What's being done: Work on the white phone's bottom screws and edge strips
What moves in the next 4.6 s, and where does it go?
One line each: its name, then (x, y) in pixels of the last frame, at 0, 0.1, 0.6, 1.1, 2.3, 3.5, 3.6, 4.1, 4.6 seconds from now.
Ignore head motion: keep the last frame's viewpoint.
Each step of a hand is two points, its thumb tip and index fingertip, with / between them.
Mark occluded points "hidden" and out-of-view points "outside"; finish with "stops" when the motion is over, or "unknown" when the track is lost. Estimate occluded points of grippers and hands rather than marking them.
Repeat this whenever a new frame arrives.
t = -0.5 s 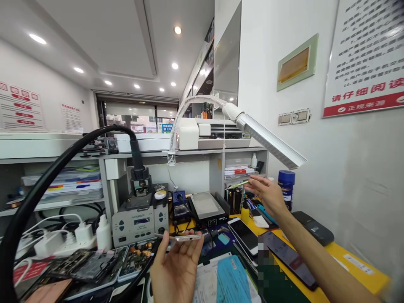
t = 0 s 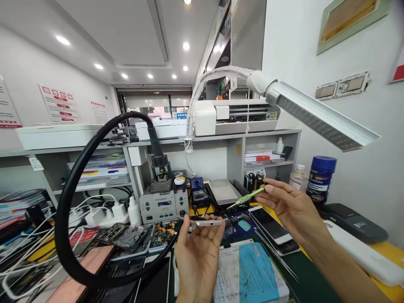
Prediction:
white smartphone: (205, 222) (204, 222) (205, 223) (204, 220) (207, 223) (203, 221) (202, 221) (195, 223) (195, 222)
green precision screwdriver: (247, 197) (247, 199) (246, 221) (247, 222) (252, 231) (251, 225) stops
right hand: (265, 185)/(263, 180) (268, 188)/(265, 182) (271, 226)/(271, 217) (266, 232)/(270, 217) (264, 243)/(275, 225) (260, 235)/(271, 220) (260, 230)/(271, 215) (247, 223)/(256, 223) (247, 229)/(260, 228)

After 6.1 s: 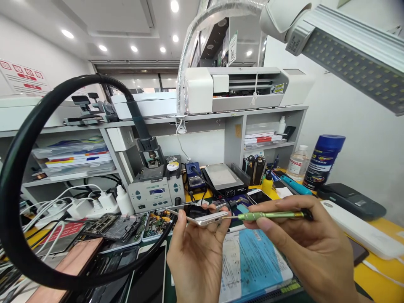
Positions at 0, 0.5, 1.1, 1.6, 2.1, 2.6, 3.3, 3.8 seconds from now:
white smartphone: (201, 214) (198, 215) (190, 215) (189, 214) (192, 215) (192, 215) (193, 215) (195, 213)
green precision screwdriver: (269, 215) (267, 222) (268, 219) (264, 214) (266, 216) (266, 219) (273, 227) (272, 234)
left hand: (186, 209)/(199, 207) (187, 211)/(199, 206) (184, 215)/(191, 205) (185, 214)/(193, 206) (188, 214)/(196, 208) (190, 214)/(197, 211) (188, 216)/(198, 211) (184, 213)/(195, 203)
right hand: (264, 222)/(278, 210) (262, 225)/(274, 215) (262, 219)/(274, 213) (260, 215)/(272, 211) (260, 216)/(274, 212) (262, 224)/(274, 216) (269, 231)/(294, 228) (267, 243)/(297, 236)

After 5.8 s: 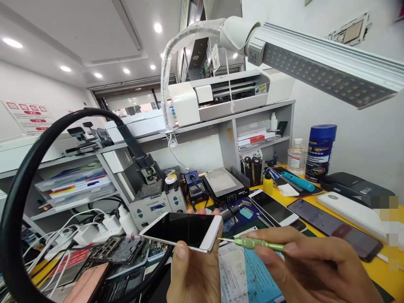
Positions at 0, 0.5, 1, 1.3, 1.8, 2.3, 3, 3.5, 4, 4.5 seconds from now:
white smartphone: (184, 230) (186, 229) (195, 226) (196, 226) (203, 226) stops
green precision screwdriver: hidden hidden (261, 245) (269, 245) (273, 238) (267, 231) stops
left hand: (177, 240)/(177, 213) (178, 239)/(186, 215) (184, 231)/(193, 213) (184, 229)/(190, 211) (186, 226)/(202, 213) (187, 224)/(209, 216) (189, 225)/(209, 215) (188, 225)/(211, 215) stops

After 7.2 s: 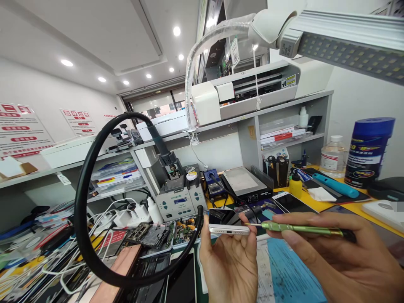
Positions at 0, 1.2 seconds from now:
green precision screwdriver: (301, 229) (309, 142)
right hand: (291, 235)/(309, 226) (307, 138)/(305, 137)

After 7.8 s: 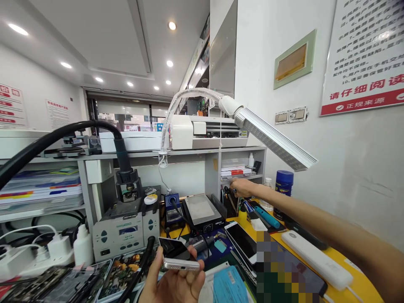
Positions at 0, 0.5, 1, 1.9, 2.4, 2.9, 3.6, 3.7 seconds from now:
yellow precision screwdriver: hidden (232, 189) (235, 178) (224, 215) (222, 232) (218, 241) (236, 237) (237, 244)
right hand: (231, 193)/(228, 188) (230, 193)/(229, 190) (236, 172)/(235, 172) (234, 195)/(237, 195) (234, 222)/(239, 216) (226, 244)/(228, 234) (253, 225)/(259, 220) (252, 241)/(262, 234)

